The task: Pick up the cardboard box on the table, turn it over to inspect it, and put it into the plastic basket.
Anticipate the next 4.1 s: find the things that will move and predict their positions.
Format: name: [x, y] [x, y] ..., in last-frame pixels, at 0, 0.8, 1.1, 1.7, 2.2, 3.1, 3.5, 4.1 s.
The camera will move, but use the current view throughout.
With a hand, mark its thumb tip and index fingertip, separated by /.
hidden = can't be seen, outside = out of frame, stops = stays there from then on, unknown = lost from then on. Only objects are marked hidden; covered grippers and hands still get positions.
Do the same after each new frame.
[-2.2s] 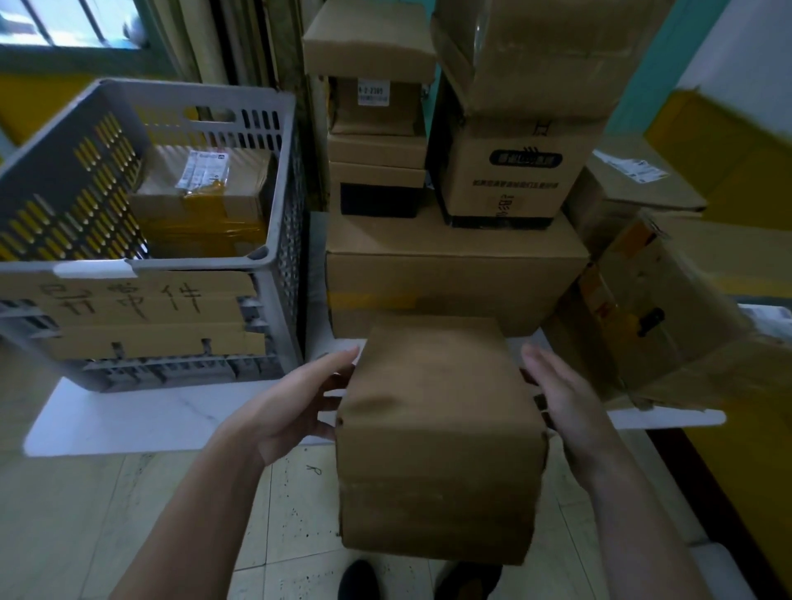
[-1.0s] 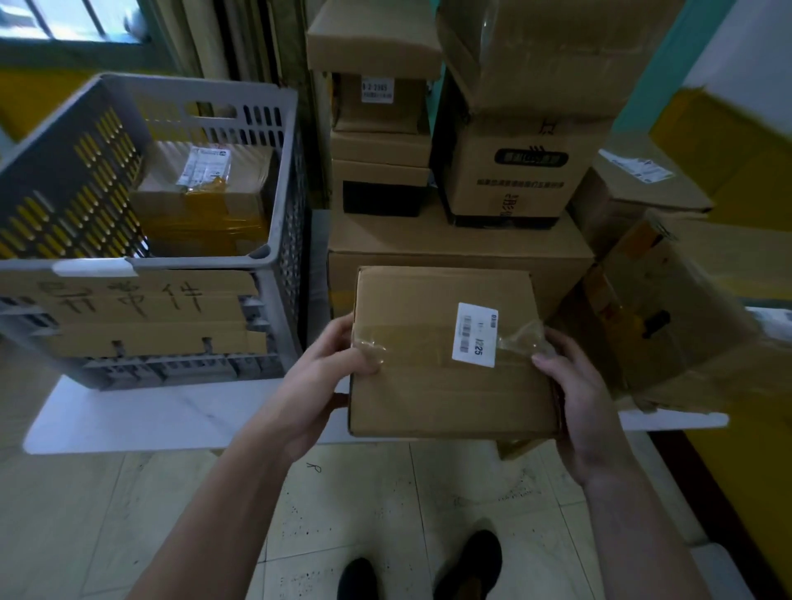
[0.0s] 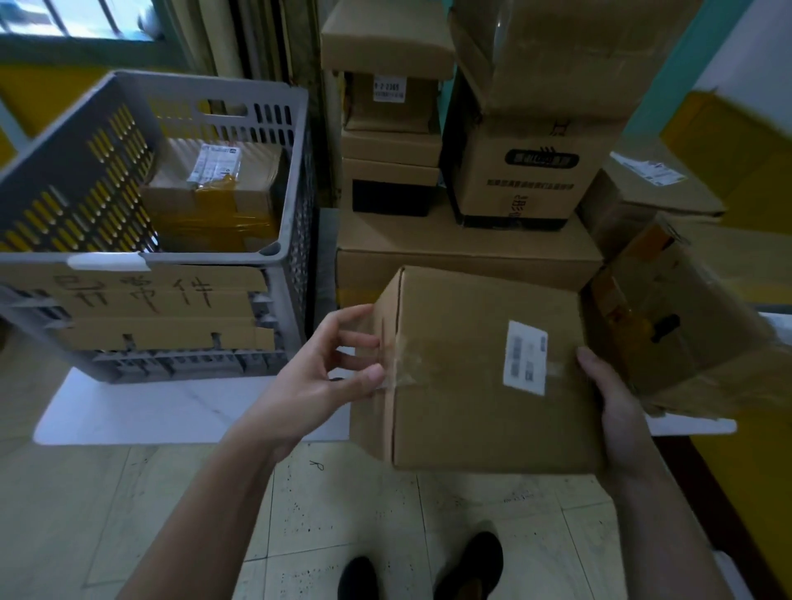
taped cardboard box with small white sticker: [476, 371] [429, 410] [419, 401] [380, 332] [178, 125] [63, 10] [121, 119] [193, 184]
left hand: [386, 363]/[378, 312] [403, 383]/[361, 325] [395, 322]/[342, 292] [351, 307]/[276, 244] [137, 97]/outside outside outside [75, 171]/[52, 182]
right hand: [575, 347]/[533, 349] [532, 398]/[539, 309] [517, 289]/[527, 269] [432, 310]/[491, 182] [261, 19]/outside outside [104, 35]/outside [187, 127]/[171, 109]

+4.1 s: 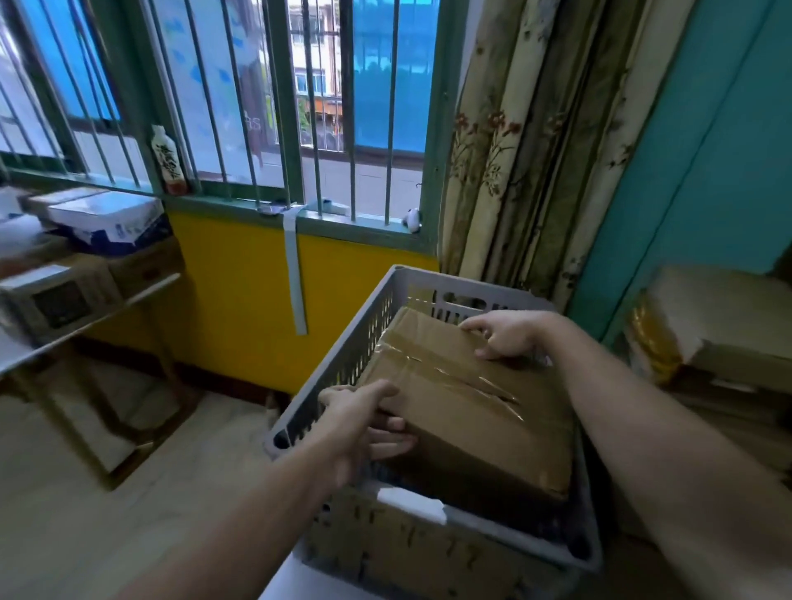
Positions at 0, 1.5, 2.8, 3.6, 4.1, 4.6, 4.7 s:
taped cardboard box with small white sticker: [470, 408] [423, 417] stops
left hand: [398, 394]/[366, 388] [393, 437]/[426, 395] [712, 428]/[674, 328] outside outside outside outside
right hand: [476, 351]/[456, 325] [463, 423]/[494, 384] [747, 447]/outside outside outside outside outside

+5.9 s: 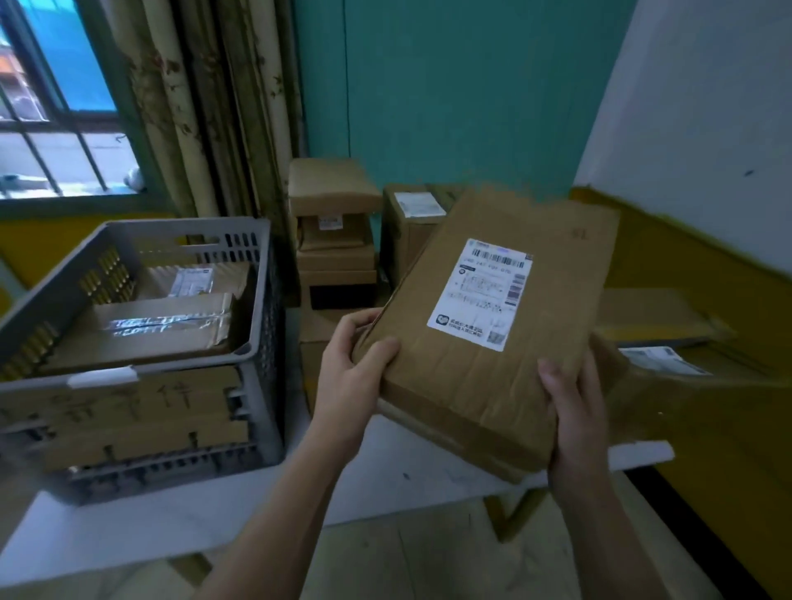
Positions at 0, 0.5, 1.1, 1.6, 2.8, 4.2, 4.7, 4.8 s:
creased cardboard box with large shipping label: [489, 328] [420, 479] [429, 473] [438, 467] [455, 455] [445, 458] [431, 469] [427, 472]
left hand: [398, 336]/[392, 312] [371, 432]/[353, 406] [397, 447]/[362, 411] [414, 444]/[347, 381] [445, 419]/[373, 377] [425, 424]/[400, 393] [375, 447]/[350, 414] [379, 442]/[338, 410]
right hand: [534, 359]/[556, 319] [514, 412]/[457, 420] [479, 403]/[454, 410] [488, 399]/[465, 395] [499, 403]/[496, 373] [455, 410]/[450, 403] [482, 432]/[510, 394] [473, 433]/[496, 404]

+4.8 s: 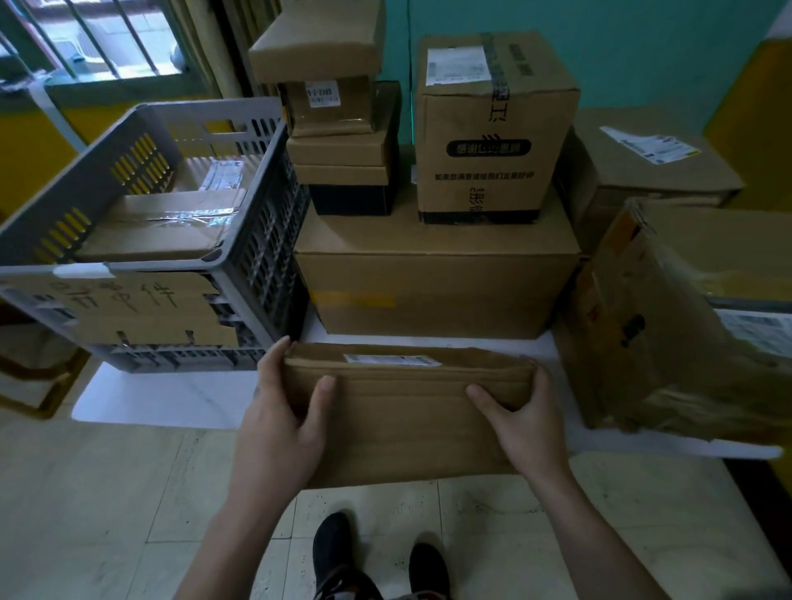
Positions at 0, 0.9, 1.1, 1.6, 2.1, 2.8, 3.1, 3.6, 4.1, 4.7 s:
creased cardboard box with large shipping label: [411, 414] [414, 411] [415, 409] [417, 407] [421, 409] [424, 410] [423, 409] [422, 402] [424, 402] [418, 368]
left hand: [332, 382]/[295, 338] [345, 358]/[309, 362] [354, 352]/[309, 359] [361, 352]/[306, 358] [369, 355]/[314, 371] [327, 356]/[320, 380] [318, 359]/[319, 383] [315, 366]/[313, 354] [342, 387]/[311, 381] [331, 389]/[312, 360]
right hand: [468, 387]/[515, 355] [475, 363]/[515, 372] [475, 358]/[517, 369] [461, 354]/[518, 354] [453, 356]/[534, 356] [512, 344]/[529, 363] [519, 343]/[528, 364] [515, 349]/[515, 354] [507, 366]/[516, 358] [492, 394]/[518, 344]

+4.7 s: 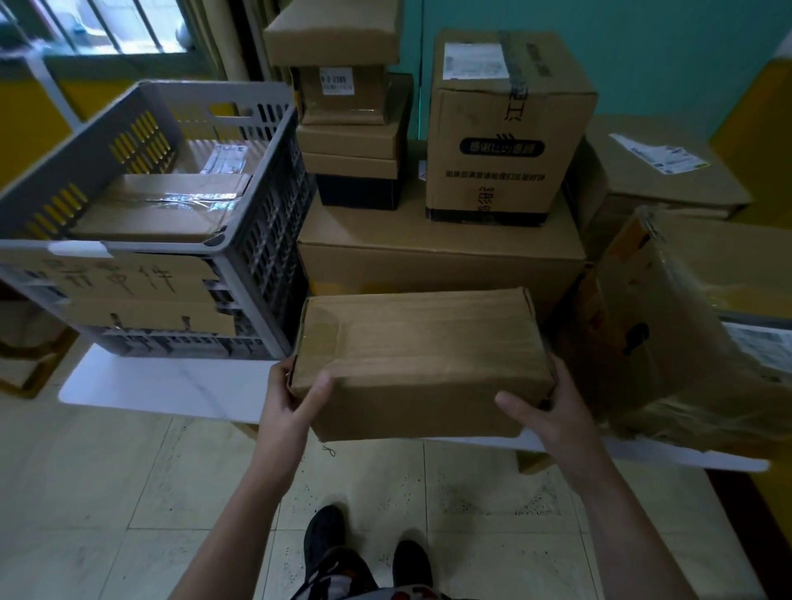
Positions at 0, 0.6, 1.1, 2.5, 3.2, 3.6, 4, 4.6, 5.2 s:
creased cardboard box with large shipping label: [421, 365] [423, 395] [432, 382] [445, 406] [450, 414] [459, 438] [462, 398] [445, 352] [422, 404]
left hand: [332, 382]/[312, 352] [335, 371]/[314, 353] [362, 386]/[323, 341] [444, 424]/[391, 291] [447, 414]/[399, 305] [441, 375]/[411, 312] [444, 438]/[414, 346] [391, 371]/[365, 301] [421, 321]/[403, 270]
right hand: [493, 394]/[521, 346] [501, 370]/[526, 349] [507, 369]/[546, 357] [539, 364]/[524, 356] [475, 382]/[508, 334] [523, 393]/[534, 356] [537, 355]/[545, 330] [520, 309]/[534, 294] [510, 312]/[525, 272]

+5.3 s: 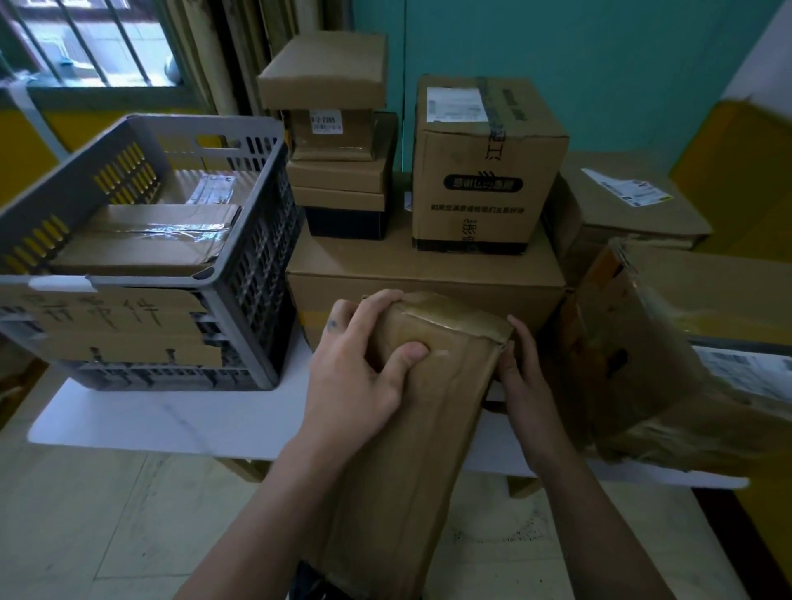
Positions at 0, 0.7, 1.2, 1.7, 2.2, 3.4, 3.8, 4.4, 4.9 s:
creased cardboard box with large shipping label: [411, 439] [423, 399] [426, 395] [435, 389] [435, 372] [411, 402] [378, 400] [360, 414] [367, 398]
left hand: [419, 346]/[400, 294] [424, 335]/[382, 283] [429, 370]/[401, 293] [396, 410]/[322, 368] [377, 379]/[313, 326] [340, 362]/[299, 333] [289, 356]/[260, 333] [277, 370]/[250, 328] [281, 365]/[270, 358]
right hand: [502, 340]/[507, 306] [502, 356]/[533, 321] [481, 382]/[505, 329] [506, 364]/[540, 342] [502, 380]/[558, 338] [510, 362]/[549, 362] [467, 366]/[518, 364] [445, 381]/[507, 380] [435, 392]/[505, 376]

